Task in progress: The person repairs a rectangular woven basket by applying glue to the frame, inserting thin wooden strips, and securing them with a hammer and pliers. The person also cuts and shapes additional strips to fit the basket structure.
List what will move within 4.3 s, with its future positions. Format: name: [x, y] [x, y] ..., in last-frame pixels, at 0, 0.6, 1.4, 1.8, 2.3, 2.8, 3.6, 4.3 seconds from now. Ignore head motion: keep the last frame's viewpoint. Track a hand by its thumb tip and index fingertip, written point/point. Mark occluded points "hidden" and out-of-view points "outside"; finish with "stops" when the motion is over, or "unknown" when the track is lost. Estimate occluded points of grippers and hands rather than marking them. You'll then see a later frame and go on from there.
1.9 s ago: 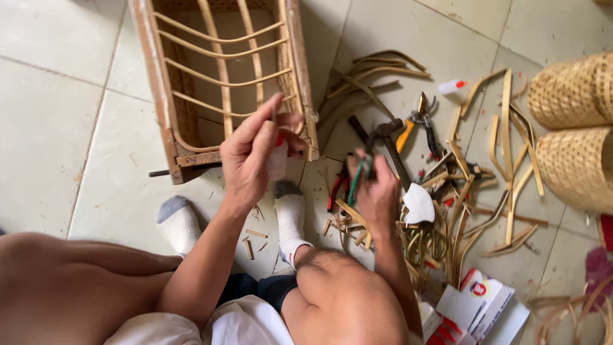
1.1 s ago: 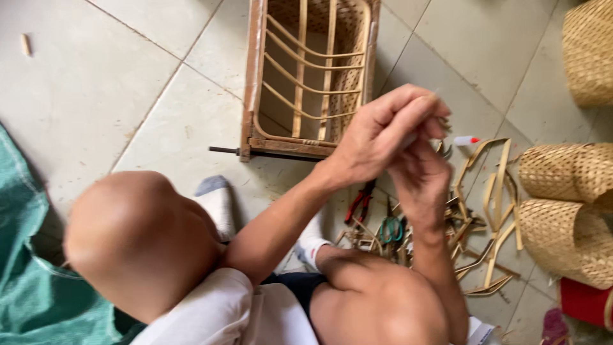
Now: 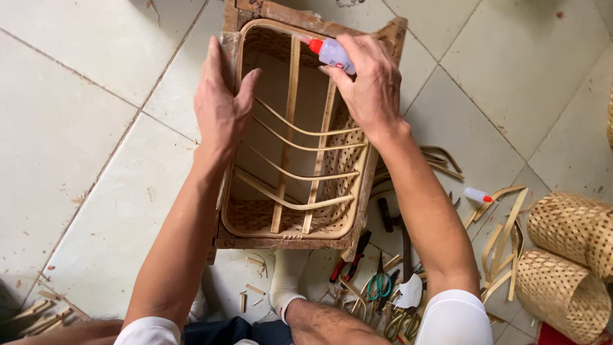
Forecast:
glue bottle with red nozzle: [334, 54] [325, 41] [356, 46] [363, 49] [397, 65] [405, 72] [381, 135] [374, 159]
rectangular woven basket in wooden frame: [299, 132] [300, 135] [302, 135] [301, 138] [297, 142] [289, 145] [283, 142] [285, 142]
left hand: [255, 72]/[207, 37] [250, 73]/[210, 37] [247, 77]/[209, 41] [248, 80]/[211, 43] [244, 82]/[215, 46] [234, 87]/[206, 51] [231, 80]/[216, 43] [233, 75]/[225, 68]
right hand: [327, 71]/[340, 40] [321, 56]/[329, 24] [354, 62]/[362, 33] [362, 60]/[369, 39] [393, 75]/[403, 53] [402, 82]/[411, 61] [385, 131]/[379, 141] [374, 155]/[371, 164]

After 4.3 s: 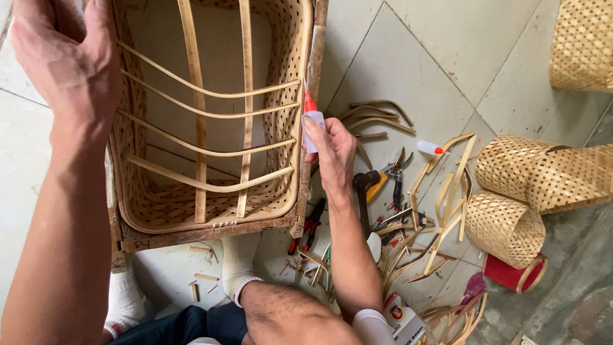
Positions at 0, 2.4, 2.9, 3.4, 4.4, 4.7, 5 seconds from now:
glue bottle with red nozzle: [313, 127] [307, 212] [307, 218] [312, 235] [308, 220] [291, 222] [273, 226]
rectangular woven basket in wooden frame: [211, 105] hidden hidden [211, 119] [212, 129] stops
right hand: [312, 124]/[311, 133] [304, 211]/[306, 212] [304, 217]/[305, 219] [304, 241]/[310, 229] [308, 227]/[311, 208] [293, 227]/[293, 210] [278, 234]/[274, 216]

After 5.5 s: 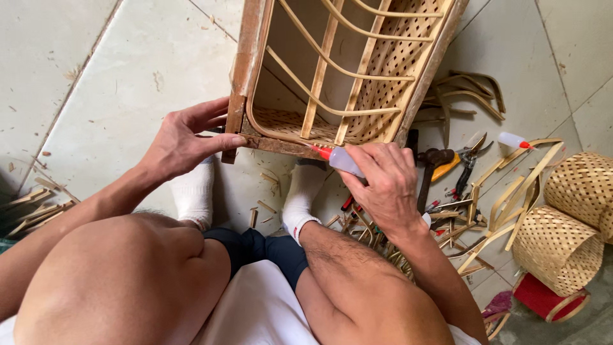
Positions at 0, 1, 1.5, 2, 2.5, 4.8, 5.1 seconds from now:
glue bottle with red nozzle: [343, 161] [315, 96] [278, 65] [271, 58] [283, 11] hidden outside
rectangular woven basket in wooden frame: [343, 53] [346, 37] [345, 30] [345, 29] [350, 39] [352, 19] [354, 23]
right hand: [341, 171]/[349, 146] [324, 92]/[317, 71] [289, 59]/[273, 42] [285, 47]/[272, 32] outside unknown

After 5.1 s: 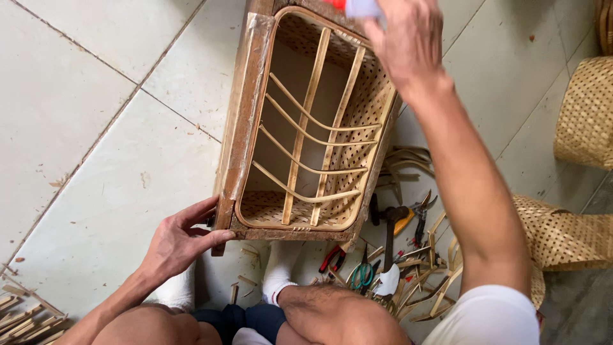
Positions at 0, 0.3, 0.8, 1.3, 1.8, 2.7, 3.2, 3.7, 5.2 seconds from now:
glue bottle with red nozzle: [358, 7] [352, 30] [376, 40] [408, 54] [422, 64] [400, 135] [389, 160] [382, 189] [374, 238]
rectangular woven basket in wooden frame: [311, 123] [314, 122] [312, 123] [315, 126] [311, 127] [294, 128] [297, 125] [300, 125] [303, 146]
left hand: [228, 234]/[217, 195] [229, 235]/[220, 195] [228, 235]/[217, 197] [227, 236]/[216, 199] [224, 240]/[212, 202] [215, 235]/[206, 199] [216, 233]/[208, 195] [219, 232]/[208, 192] [227, 230]/[217, 188]
right hand: [366, 18]/outside [357, 48]/[363, 18] [377, 52]/[384, 29] [404, 62]/[415, 45] [426, 72]/[432, 59] [406, 134]/[394, 141] [395, 157]/[385, 163] [388, 188]/[378, 191] [370, 244]/[381, 228]

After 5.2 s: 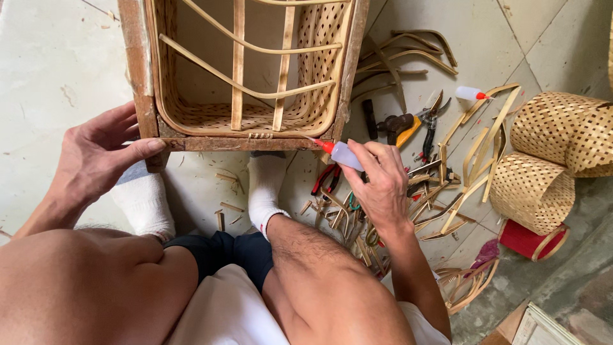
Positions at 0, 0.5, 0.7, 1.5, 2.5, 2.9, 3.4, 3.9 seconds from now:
glue bottle with red nozzle: [345, 155] [328, 154] [328, 154] [282, 153] [239, 133] [178, 63] [157, 52] outside
rectangular woven basket in wooden frame: [249, 38] [250, 38] [253, 38] [251, 35] [239, 11] [245, 5] stops
left hand: [157, 145]/[144, 96] [158, 144]/[145, 98] [157, 146]/[145, 98] [159, 153]/[147, 101] [159, 156]/[148, 108] [158, 155]/[148, 109] [160, 156]/[150, 110] [164, 152]/[154, 109]
right hand: [342, 163]/[352, 141] [330, 162]/[335, 140] [329, 161]/[333, 139] [291, 163]/[285, 138] [252, 139]/[240, 115] [198, 51]/[169, 39] [162, 32]/[144, 17] outside

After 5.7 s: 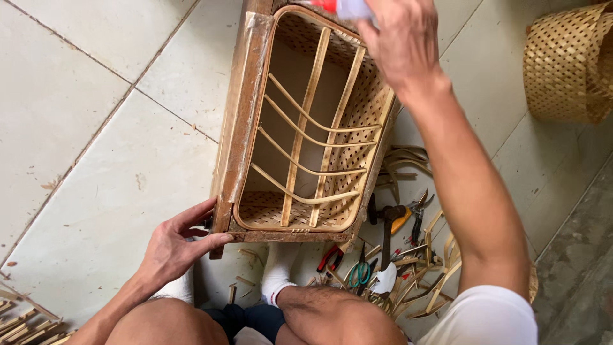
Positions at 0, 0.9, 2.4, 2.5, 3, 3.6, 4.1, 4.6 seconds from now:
glue bottle with red nozzle: hidden [381, 53] [400, 135] [399, 134] [392, 173] [381, 209] [368, 232] [364, 251]
rectangular woven basket in wooden frame: [308, 123] [307, 128] [285, 129] [285, 127] [291, 128] [296, 132] [297, 137] [299, 146]
left hand: [225, 237]/[215, 199] [222, 240]/[210, 200] [205, 246]/[196, 206] [206, 245]/[197, 206] [208, 243]/[199, 202] [213, 246]/[203, 204] [216, 244]/[208, 202] [219, 240]/[208, 197]

